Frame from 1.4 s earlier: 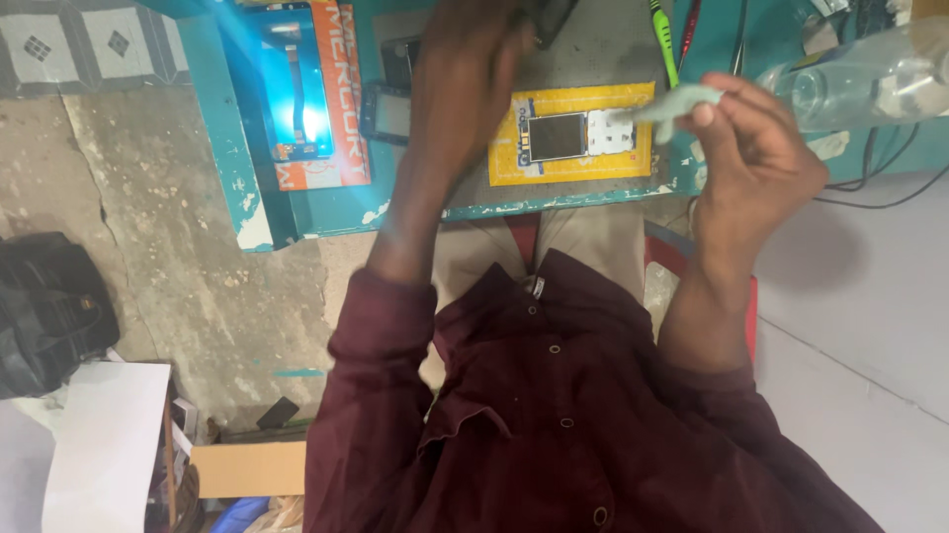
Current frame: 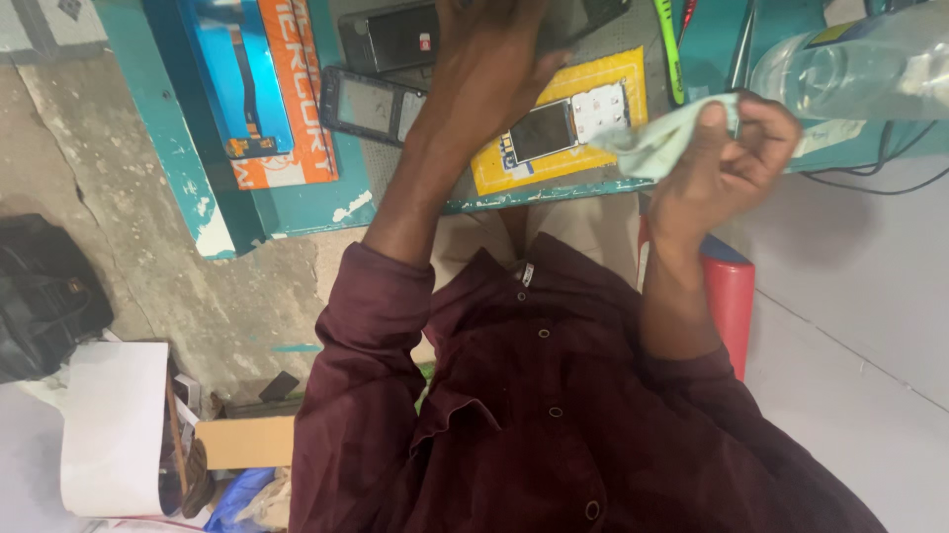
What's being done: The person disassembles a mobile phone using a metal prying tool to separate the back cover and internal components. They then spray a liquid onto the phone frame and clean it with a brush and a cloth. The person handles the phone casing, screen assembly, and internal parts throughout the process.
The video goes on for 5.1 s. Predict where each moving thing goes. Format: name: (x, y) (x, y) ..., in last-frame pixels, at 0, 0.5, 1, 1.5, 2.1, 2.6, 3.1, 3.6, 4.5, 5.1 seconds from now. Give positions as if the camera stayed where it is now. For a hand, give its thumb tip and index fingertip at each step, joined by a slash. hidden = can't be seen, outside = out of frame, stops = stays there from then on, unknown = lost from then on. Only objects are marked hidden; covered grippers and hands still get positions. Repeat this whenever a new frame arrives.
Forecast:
pale green cleaning cloth: (670, 138) (558, 118) (559, 100) (571, 113) (574, 116) (571, 148) (553, 149) (571, 124) (533, 118) (567, 120)
left hand: (557, 57)/outside (531, 177)/(490, 98) (521, 162)/(464, 94) (521, 165)/(457, 93) (520, 167)/(456, 92) (519, 169)/(454, 95) (518, 171)/(454, 96) (511, 163)/(458, 96) (491, 153)/(459, 90) (513, 168)/(457, 98)
right hand: (711, 111)/(741, 108) (578, 121)/(588, 95) (519, 176)/(549, 103) (546, 175)/(547, 115) (550, 174)/(547, 112) (561, 184)/(556, 174) (560, 128)/(580, 100) (522, 200)/(562, 125) (499, 205)/(516, 123) (532, 194)/(554, 114)

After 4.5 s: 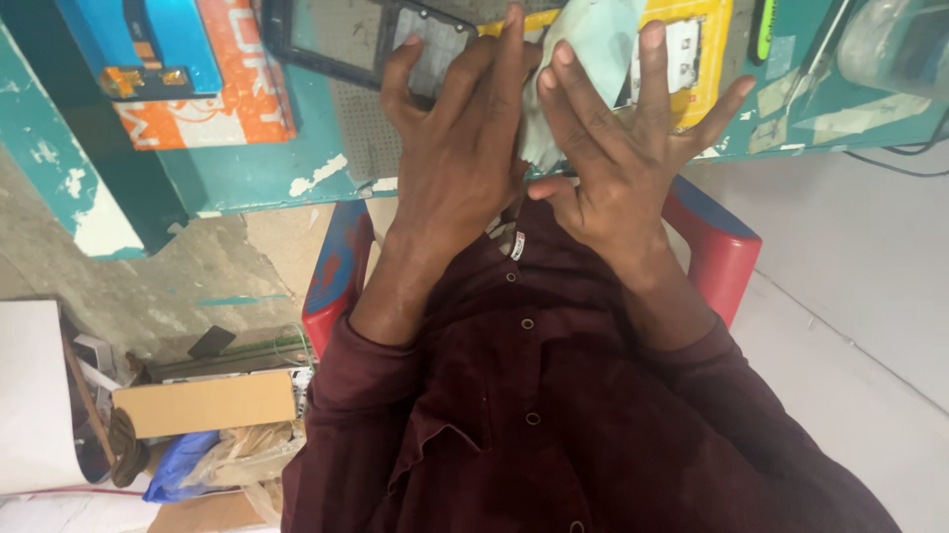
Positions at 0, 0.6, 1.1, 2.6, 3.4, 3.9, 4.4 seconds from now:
pale green cleaning cloth: (584, 67) (626, 73) (626, 67) (673, 86) (614, 95) (616, 84) (698, 180)
left hand: (514, 108)/(502, 22) (545, 132)/(497, 33) (549, 135)/(519, 41) (549, 137)/(541, 81) (545, 127)/(537, 49) (556, 132)/(531, 56) (666, 202)/(666, 122)
right hand: (534, 186)/(549, 68) (572, 172)/(601, 59) (589, 137)/(614, 32) (606, 158)/(641, 94) (581, 160)/(576, 141) (605, 148)/(597, 132) (783, 166)/(741, 137)

